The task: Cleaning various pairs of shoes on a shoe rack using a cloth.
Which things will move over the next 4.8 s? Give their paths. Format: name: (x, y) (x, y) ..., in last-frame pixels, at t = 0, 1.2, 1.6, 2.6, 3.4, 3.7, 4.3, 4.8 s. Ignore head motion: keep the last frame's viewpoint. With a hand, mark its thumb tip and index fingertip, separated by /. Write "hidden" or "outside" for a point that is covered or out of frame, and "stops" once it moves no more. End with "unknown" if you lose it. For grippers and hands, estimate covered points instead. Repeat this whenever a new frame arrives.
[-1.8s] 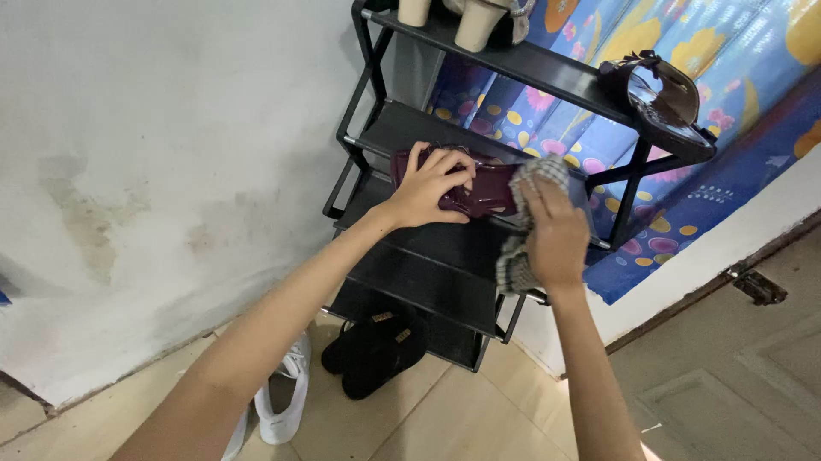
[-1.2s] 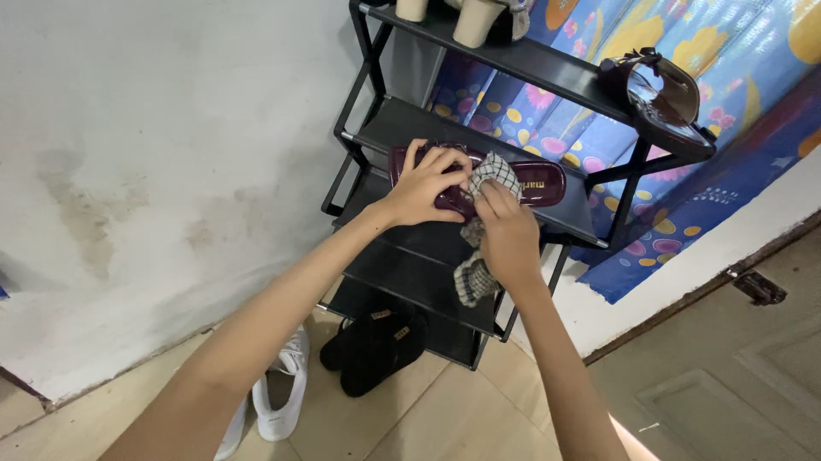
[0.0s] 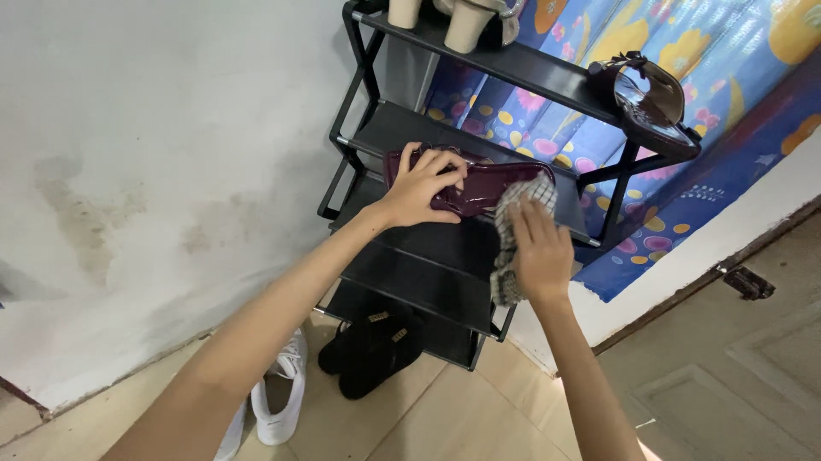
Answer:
checkered cloth: (517, 230) (515, 221) (483, 222) (495, 212) (498, 205) (496, 209) (486, 209) (524, 216)
right hand: (529, 237)/(516, 204) (524, 225)/(510, 191) (487, 231)/(472, 207) (498, 215)/(482, 183) (499, 203)/(481, 181) (503, 212)/(482, 191) (481, 215)/(470, 192) (527, 213)/(518, 182)

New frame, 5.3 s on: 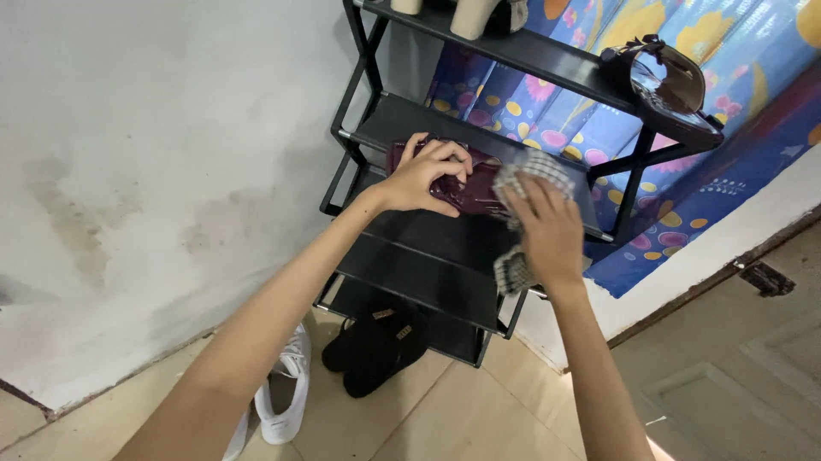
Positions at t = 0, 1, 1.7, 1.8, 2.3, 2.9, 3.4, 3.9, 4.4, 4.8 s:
checkered cloth: (523, 213) (511, 216) (536, 227) (519, 220) (492, 238) (550, 229) (511, 221) (533, 221) (539, 221) (504, 216)
right hand: (532, 216)/(508, 186) (520, 222)/(502, 185) (551, 226)/(533, 195) (532, 225)/(509, 192) (498, 213)/(475, 193) (570, 237)/(542, 207) (516, 234)/(490, 201) (542, 227)/(527, 199) (553, 227)/(531, 195) (501, 221)/(479, 190)

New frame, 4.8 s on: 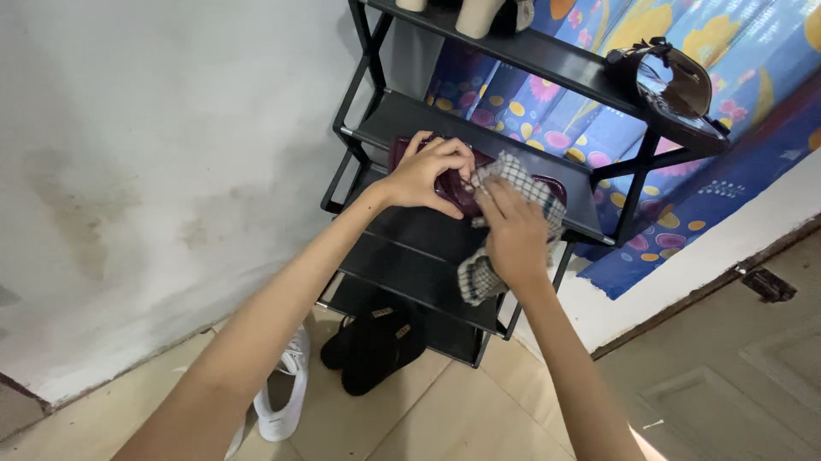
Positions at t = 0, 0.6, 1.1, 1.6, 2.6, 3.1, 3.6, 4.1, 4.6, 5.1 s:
checkered cloth: (504, 218) (540, 222) (509, 222) (509, 221) (530, 218) (511, 219) (512, 218) (509, 222) (539, 233) (547, 229)
right hand: (501, 222)/(480, 190) (547, 230)/(527, 194) (511, 226)/(490, 196) (506, 223)/(487, 192) (540, 212)/(523, 182) (515, 232)/(489, 198) (519, 220)/(494, 190) (515, 233)/(480, 199) (555, 239)/(533, 201) (551, 242)/(534, 210)

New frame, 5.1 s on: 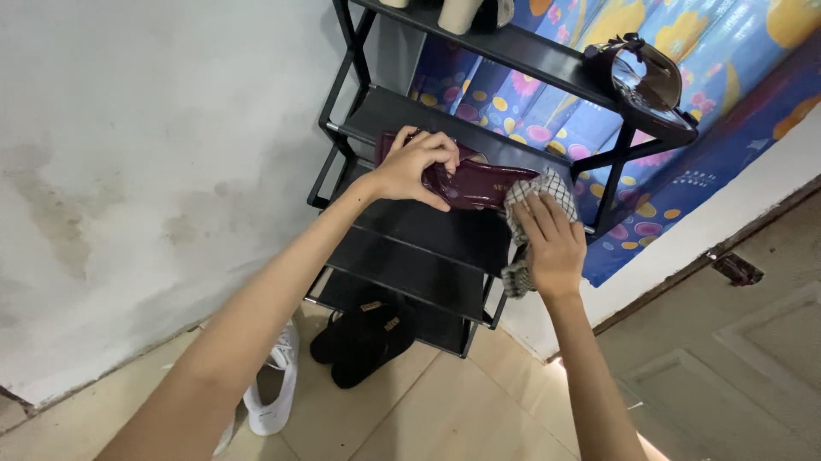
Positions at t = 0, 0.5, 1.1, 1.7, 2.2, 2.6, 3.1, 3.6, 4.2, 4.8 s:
checkered cloth: (531, 220) (489, 212) (501, 210) (540, 221) (542, 219) (488, 211) (496, 218) (496, 210) (518, 210) (529, 217)
right hand: (535, 233)/(518, 201) (483, 208)/(461, 189) (505, 218)/(479, 187) (551, 226)/(536, 195) (552, 230)/(535, 193) (471, 202)/(460, 185) (494, 227)/(466, 196) (500, 223)/(484, 183) (512, 215)/(505, 179) (527, 222)/(518, 188)

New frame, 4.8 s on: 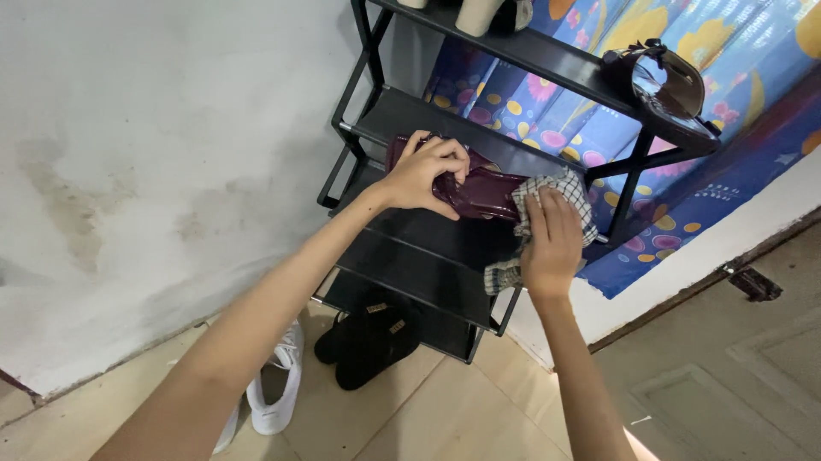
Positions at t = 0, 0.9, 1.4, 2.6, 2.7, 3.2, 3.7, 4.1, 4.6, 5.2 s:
glossy maroon sandal: (473, 187) (479, 189) (478, 188) (479, 187) (478, 187) (478, 188) (470, 200) (481, 189) (540, 132) hidden
checkered cloth: (541, 225) (546, 228) (509, 223) (532, 222) (538, 223) (515, 223) (553, 255) (520, 283) (507, 294) (590, 210)
left hand: (454, 222)/(452, 188) (455, 224)/(452, 187) (452, 223)/(452, 187) (456, 223)/(454, 188) (456, 223)/(454, 189) (455, 223)/(454, 188) (443, 231)/(448, 193) (459, 231)/(499, 187) (526, 168)/(553, 161) (477, 76)/outside
right hand: (539, 231)/(532, 196) (555, 231)/(538, 199) (492, 225)/(473, 202) (533, 219)/(515, 196) (538, 223)/(523, 198) (505, 223)/(491, 200) (603, 229)/(594, 208) (494, 238)/(497, 222) (513, 216)/(532, 219) (653, 90)/(670, 115)

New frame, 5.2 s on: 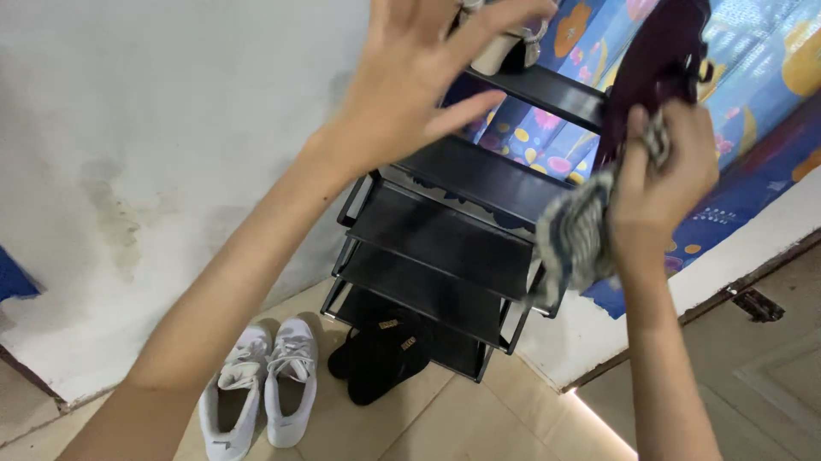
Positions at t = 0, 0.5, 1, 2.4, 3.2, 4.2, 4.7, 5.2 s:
glossy maroon sandal: (652, 79) (570, 70) (581, 80) stops
checkered cloth: (586, 224) (561, 136) (693, 185) (510, 272) (599, 228) (501, 296) (488, 287) (509, 270)
white sneaker: (291, 380) (291, 380) (291, 380) (291, 380) (291, 380) (291, 380) (287, 377) (334, 351)
left hand: (483, 104)/(520, 20) (472, 93)/(492, 25) (478, 114)/(500, 59) (467, 148)/(478, 111) (465, 159)/(483, 125) (316, 333)/(326, 320) (276, 366)/(297, 359) (321, 328)/(343, 329)
right hand: (639, 117)/(656, 139) (566, 74)/(577, 63) (655, 95)/(694, 90) (499, 204)/(515, 178) (664, 166)/(673, 157) (534, 239)/(539, 227) (526, 248)/(528, 233) (559, 237)/(551, 228)

